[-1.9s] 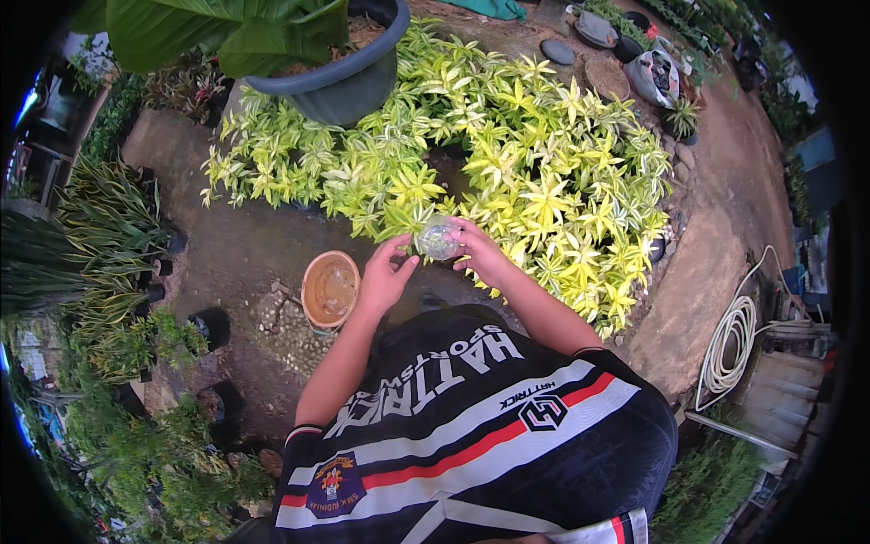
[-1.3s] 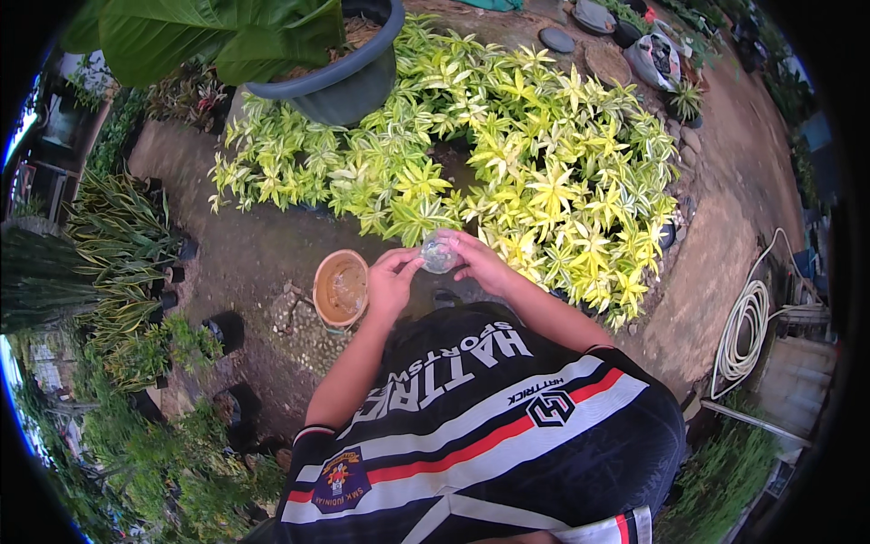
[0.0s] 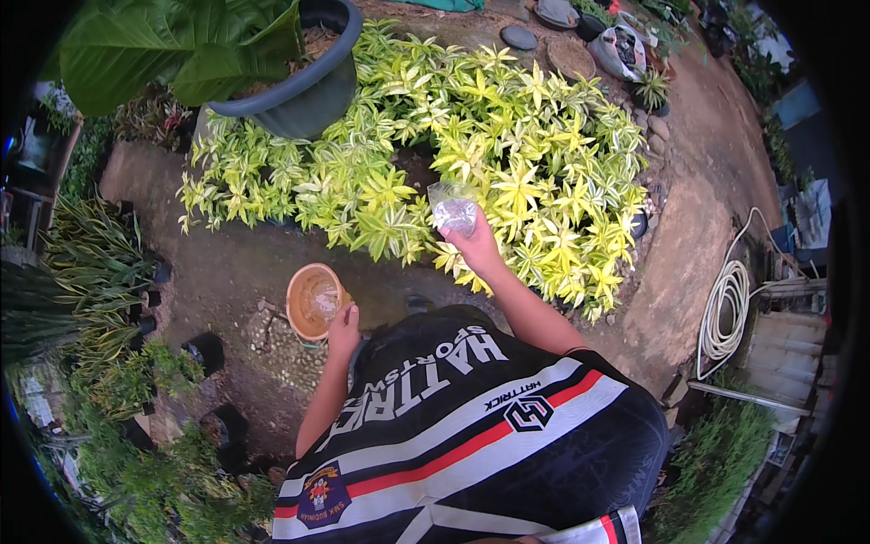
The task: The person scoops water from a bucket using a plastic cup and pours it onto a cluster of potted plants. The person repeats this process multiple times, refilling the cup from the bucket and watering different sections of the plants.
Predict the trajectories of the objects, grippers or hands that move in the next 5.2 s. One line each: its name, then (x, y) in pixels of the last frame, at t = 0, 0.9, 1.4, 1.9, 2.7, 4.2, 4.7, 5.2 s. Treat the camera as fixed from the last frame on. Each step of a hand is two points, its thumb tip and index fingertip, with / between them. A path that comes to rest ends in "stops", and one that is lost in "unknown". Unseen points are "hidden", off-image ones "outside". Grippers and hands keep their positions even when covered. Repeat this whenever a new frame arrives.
clear plastic cup: (453, 211) (538, 124) (546, 113) stops
left hand: (355, 307)/(354, 304) (359, 383)/(355, 385) stops
right hand: (443, 230)/(455, 204) (534, 140)/(567, 129) (543, 126)/(568, 120) stops

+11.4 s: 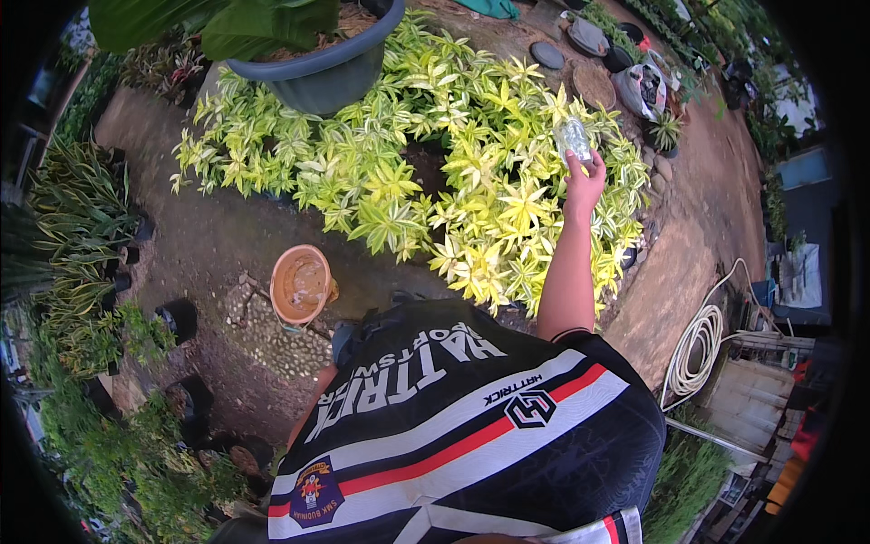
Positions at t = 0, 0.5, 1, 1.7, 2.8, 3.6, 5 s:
clear plastic cup: (572, 139) (572, 140) (567, 141) (565, 145) (563, 147) (554, 200) (417, 271)
right hand: (570, 152)/(592, 151) (569, 152)/(591, 152) (566, 154)/(587, 152) (564, 156)/(584, 152) (556, 158)/(580, 148) (557, 203)/(578, 206) (430, 287)/(432, 263)

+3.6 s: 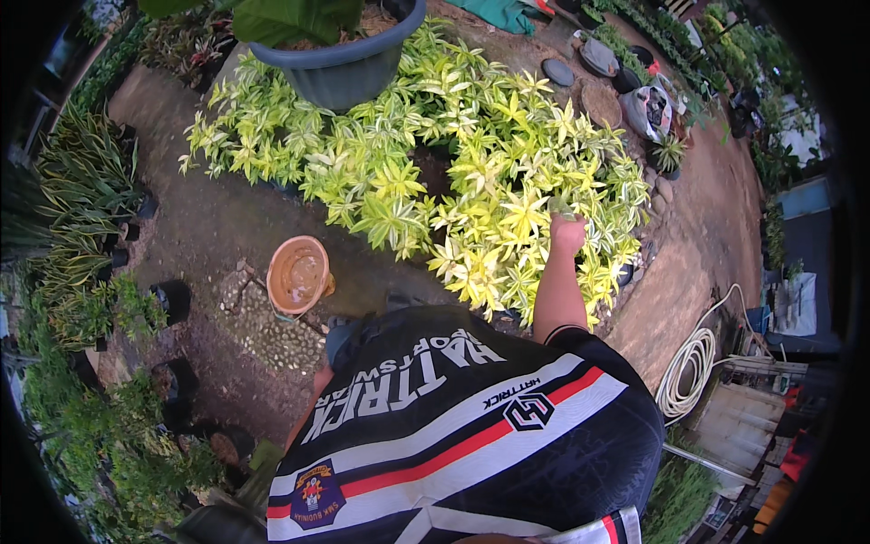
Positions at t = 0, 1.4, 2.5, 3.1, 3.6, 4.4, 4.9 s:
clear plastic cup: (561, 208) (421, 263) (340, 313) (380, 321) (380, 308) (360, 303) (375, 294)
orange plastic bucket: (299, 275) (299, 275) (299, 275) (299, 275) (299, 275) (299, 273) (282, 265)
left hand: (337, 358)/(335, 361) (363, 272)/(366, 274) (319, 312)/(327, 309) (306, 360)/(312, 361) (304, 342)/(310, 343) (296, 310)/(299, 313) (282, 284)/(286, 294)
right hand: (565, 210)/(585, 216) (433, 280)/(436, 257) (342, 306)/(350, 300) (377, 323)/(390, 307) (378, 312)/(389, 293) (361, 309)/(370, 289) (373, 300)/(382, 282)

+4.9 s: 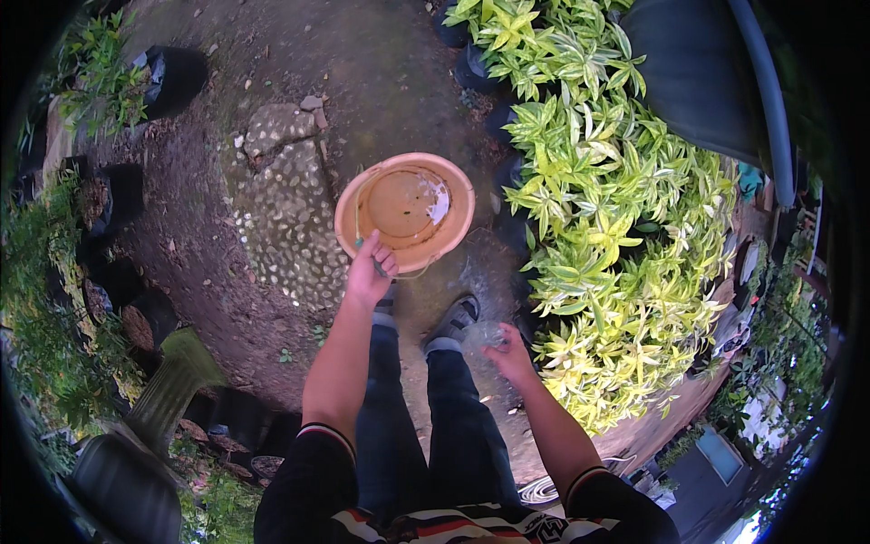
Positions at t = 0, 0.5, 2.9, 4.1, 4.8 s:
clear plastic cup: (485, 337) (474, 331) (514, 422) (579, 519) (508, 416)
orange plastic bucket: (405, 212) (420, 216) (525, 468) (593, 522) outside
left hand: (374, 232)/(372, 255) (413, 234)/(402, 254) (479, 439)/(457, 465) (586, 509)/(567, 537) outside

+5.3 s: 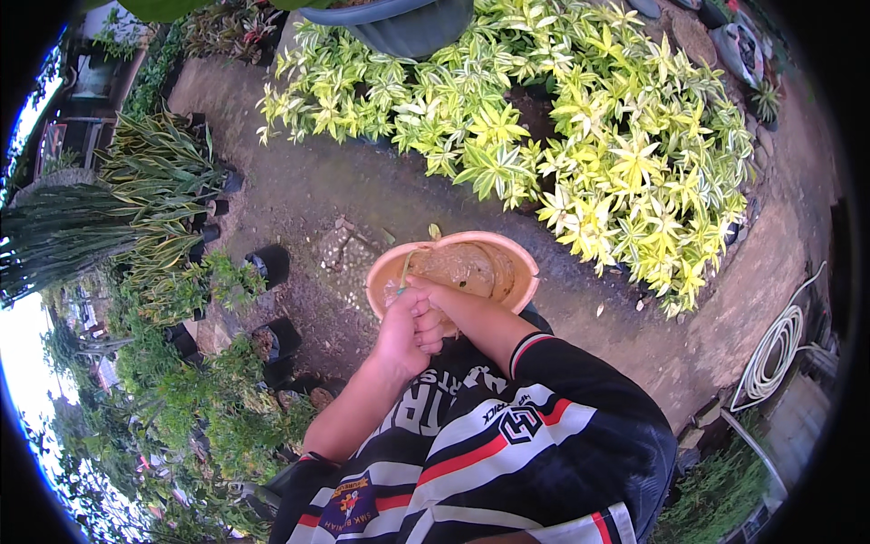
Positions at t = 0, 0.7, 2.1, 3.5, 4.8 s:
clear plastic cup: (396, 291) (431, 263) (422, 275) (407, 263) hidden
orange plastic bucket: (453, 280) (431, 265) (372, 280) (386, 267) (388, 273)
left hand: (426, 288)/(409, 314) (398, 272)/(383, 295) (340, 290)/(352, 328) (333, 266)/(350, 298) (358, 261)/(396, 278)
right hand: (388, 299)/(397, 283) (438, 279)/(452, 249) (422, 287)/(412, 261) (417, 269)/(416, 256) (389, 267)/(386, 280)

